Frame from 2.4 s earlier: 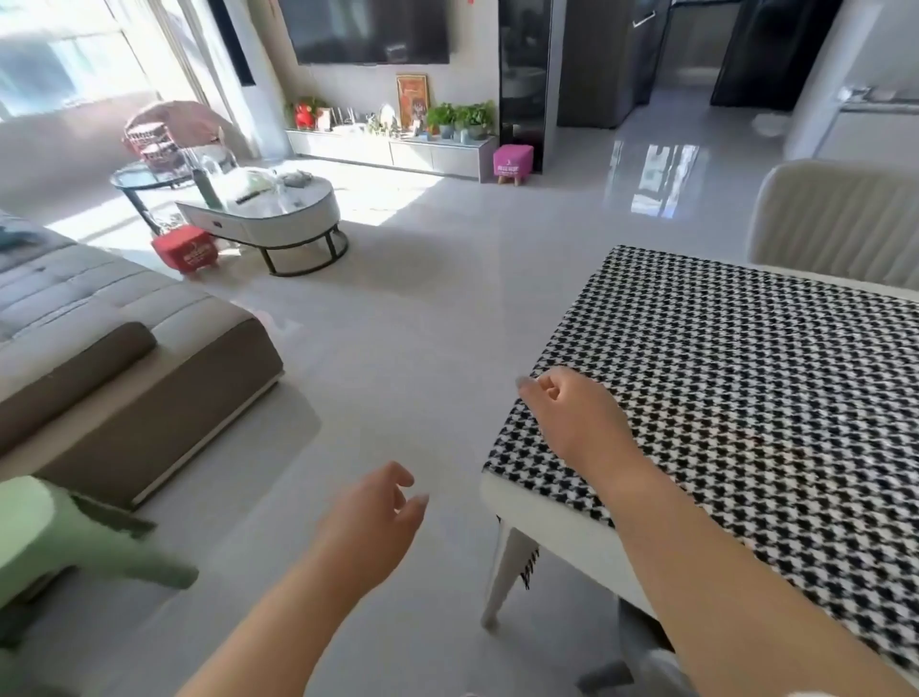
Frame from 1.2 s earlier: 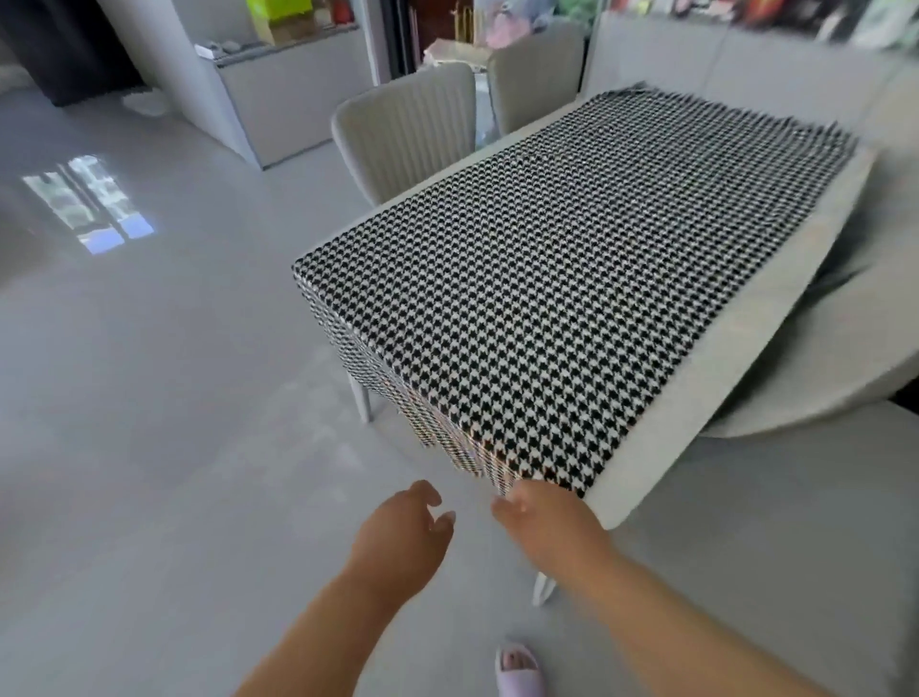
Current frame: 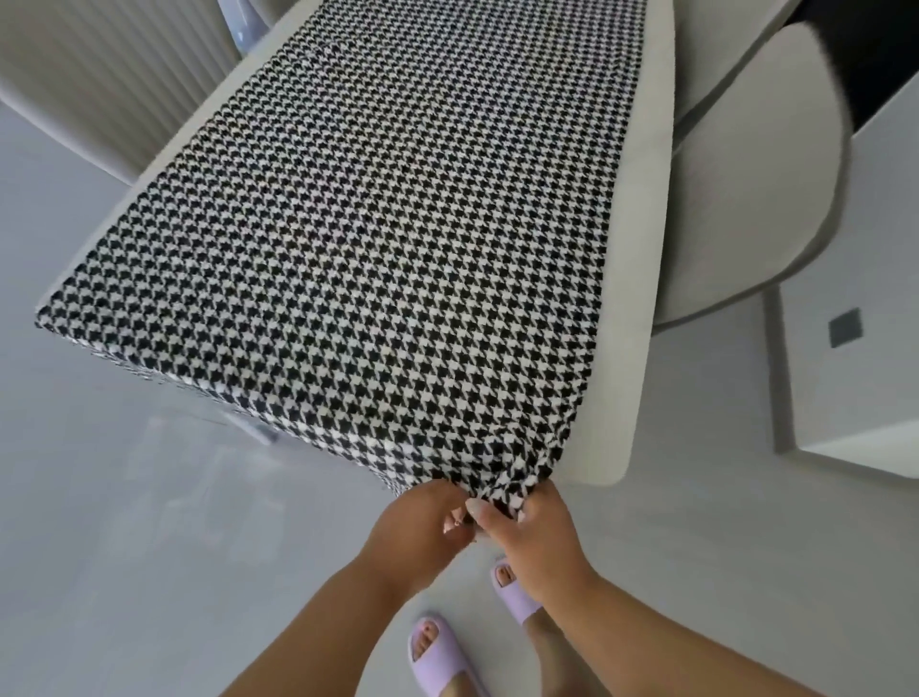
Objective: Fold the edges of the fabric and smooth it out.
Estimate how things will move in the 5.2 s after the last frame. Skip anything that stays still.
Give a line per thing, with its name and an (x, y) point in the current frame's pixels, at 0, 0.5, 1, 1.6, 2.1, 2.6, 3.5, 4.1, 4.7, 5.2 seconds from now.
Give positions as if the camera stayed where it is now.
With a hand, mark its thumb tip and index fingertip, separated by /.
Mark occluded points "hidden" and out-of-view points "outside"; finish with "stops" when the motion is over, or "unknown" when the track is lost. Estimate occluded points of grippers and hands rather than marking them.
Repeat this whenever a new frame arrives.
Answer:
black-and-white houndstooth fringed fabric: (409, 216) (414, 170) (413, 166) (427, 154) (410, 156) (419, 157) (447, 135) (423, 185) (466, 165) (503, 133)
left hand: (483, 525)/(477, 507) (434, 401)/(393, 430) (414, 433)/(372, 387) (314, 267)/(284, 320) (264, 408)/(305, 426) (296, 460)/(331, 438) (215, 423)/(206, 412) outside outside outside
right hand: (472, 500)/(476, 496) (425, 520)/(458, 441) (396, 377)/(410, 408) (420, 485)/(422, 484) (346, 359)/(386, 314) (320, 331)/(287, 324) (417, 212)/(399, 189) outside outside outside

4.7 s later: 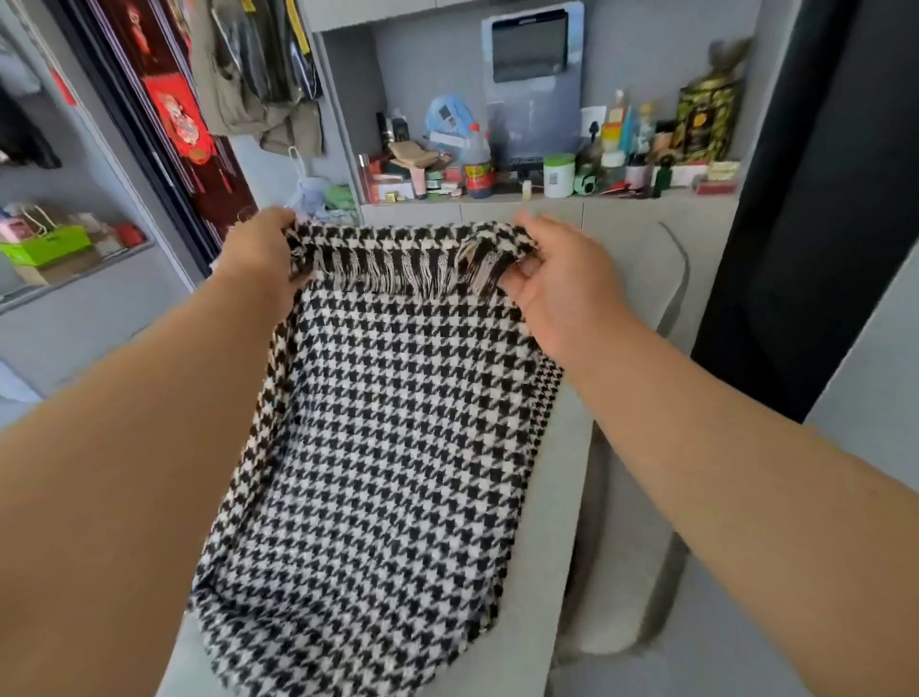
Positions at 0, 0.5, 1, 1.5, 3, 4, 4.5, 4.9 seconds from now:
black-and-white houndstooth fringed fabric: (402, 453) (498, 378) (525, 304) (543, 255) (498, 270) (502, 285) (495, 300) (497, 301)
left hand: (300, 220)/(304, 219) (420, 216)/(421, 223) (466, 175)/(456, 189) (494, 143)/(481, 160) (524, 240)/(513, 244) (520, 398)/(502, 408) (508, 480)/(511, 479) (520, 421)/(518, 426)
right hand: (511, 230)/(500, 216) (591, 226)/(561, 250) (601, 184)/(571, 209) (597, 161)/(573, 184) (556, 252)/(559, 266) (519, 342)/(519, 355) (516, 359)/(533, 370) (509, 362)/(531, 361)

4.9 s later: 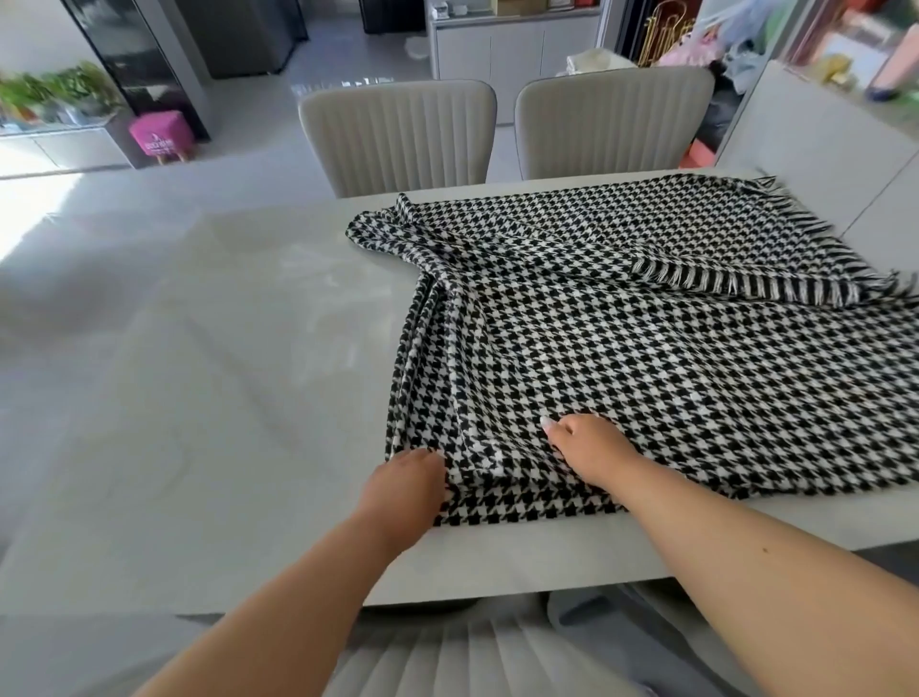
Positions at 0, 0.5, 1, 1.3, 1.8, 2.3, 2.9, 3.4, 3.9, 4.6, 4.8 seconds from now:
black-and-white houndstooth fringed fabric: (632, 338) (617, 345) (615, 346) (615, 347) (601, 341) (606, 342) (601, 343) (600, 341) (599, 340) (595, 346) (594, 347)
left hand: (439, 476)/(436, 476) (382, 415)/(381, 418) (419, 391)/(424, 392) (429, 399)/(419, 411) (316, 413)/(325, 432) (410, 426)/(404, 434) (335, 447)/(331, 457) (332, 485)/(342, 476) (351, 480)/(336, 481) (363, 502)/(346, 501) (298, 554)/(288, 546)
right hand: (546, 417)/(571, 449) (529, 416)/(550, 436) (523, 411)/(548, 424) (525, 412)/(548, 421) (526, 417)/(547, 433) (522, 412)/(548, 412) (518, 414)/(547, 416) (486, 422)/(502, 398) (484, 435)/(504, 403) (482, 443)/(504, 407) (481, 442)/(503, 407)

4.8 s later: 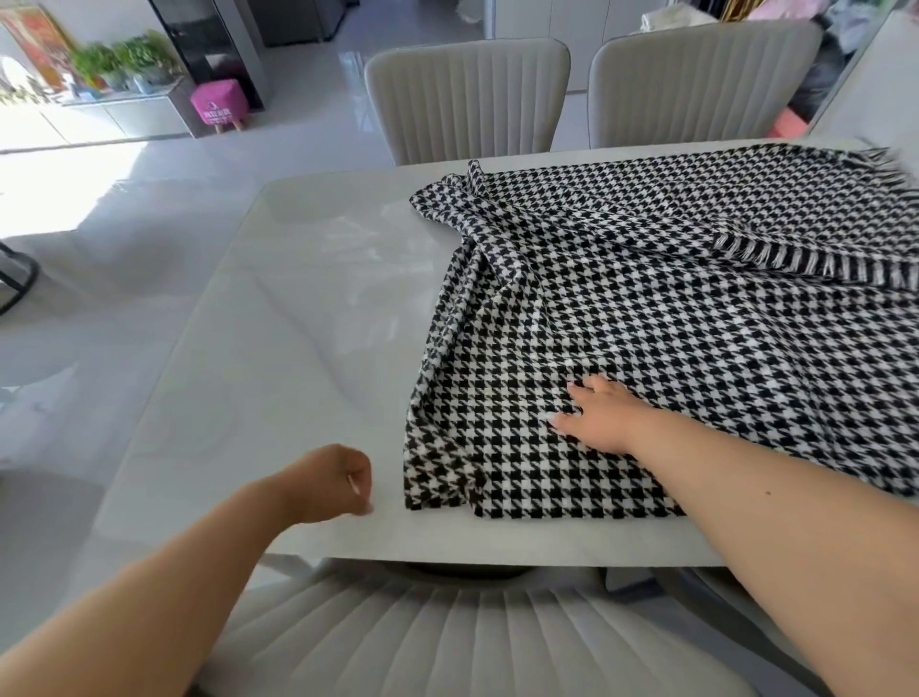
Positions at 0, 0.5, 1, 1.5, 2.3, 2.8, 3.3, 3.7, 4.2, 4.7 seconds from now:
black-and-white houndstooth fringed fabric: (678, 323) (677, 325) (684, 324) (656, 277) stops
left hand: (370, 508)/(362, 499) (404, 488)/(393, 479) (416, 469)/(409, 440) (398, 462)/(370, 480) outside outside outside (5, 148)/(5, 165) (165, 76)/(162, 89) (282, 31)/(278, 44)
right hand: (550, 414)/(570, 381) (551, 416)/(572, 382) (555, 430)/(574, 382) (513, 383)/(539, 361) (10, 335)/(62, 357) outside/(1, 289) (5, 160)/(26, 174) (11, 100)/(36, 110) (158, 24)/(179, 40) outside/(303, 3)

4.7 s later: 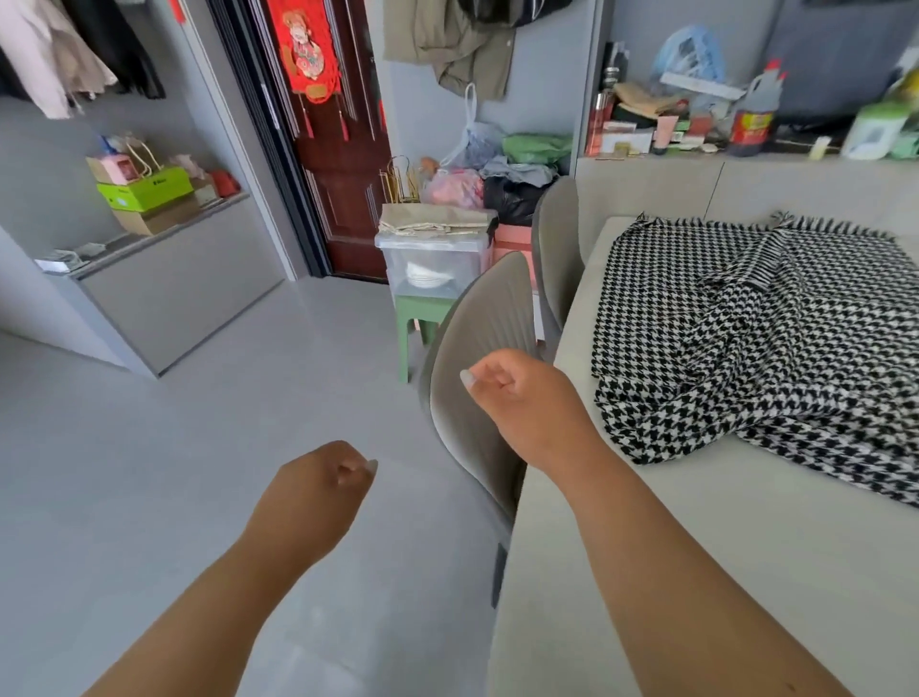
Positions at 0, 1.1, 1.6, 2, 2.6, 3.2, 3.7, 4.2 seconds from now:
black-and-white houndstooth fringed fabric: (783, 331) (783, 331) (783, 331) (783, 331) (783, 331) (783, 331) (753, 330) (716, 269)
left hand: (367, 456)/(365, 482) (434, 220)/(432, 230) (513, 187)/(509, 192) (570, 165)/(569, 170) (626, 218)/(642, 217) (632, 226)/(631, 231) (655, 218)/(661, 226) (655, 207)/(645, 231)
right hand: (467, 369)/(468, 372) (500, 193)/(502, 199) (566, 174)/(568, 184) (592, 167)/(592, 180) (639, 220)/(653, 237) (646, 241)/(664, 257) (691, 255)/(711, 271) (615, 210)/(622, 213)

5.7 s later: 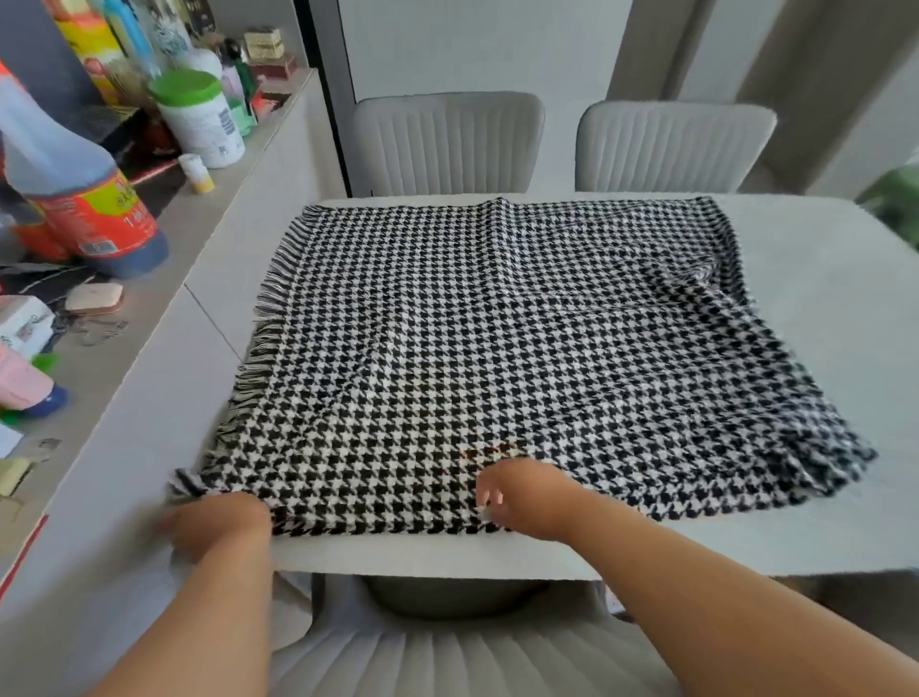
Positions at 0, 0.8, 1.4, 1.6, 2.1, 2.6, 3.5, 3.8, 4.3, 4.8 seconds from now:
black-and-white houndstooth fringed fabric: (510, 352) (484, 334) (527, 346) (545, 340) (517, 346) (517, 343) (531, 348) (535, 350) (548, 352) (535, 350)
left hand: (217, 515)/(171, 534) (690, 419)/(668, 437) (740, 475)/(708, 446) (726, 462)/(710, 444) (722, 482)/(710, 456) (722, 487)/(714, 456) (727, 475)/(712, 458) (721, 467)/(719, 473) (740, 487)/(738, 506) (733, 510)/(733, 524)
right hand: (483, 505)/(478, 499) (850, 437)/(874, 462) (867, 405)/(885, 422) (813, 439)/(825, 450) (792, 440)/(814, 455) (820, 427)/(829, 445) outside (843, 491)/(839, 462) (907, 504)/(903, 505) (897, 473)/(891, 451)

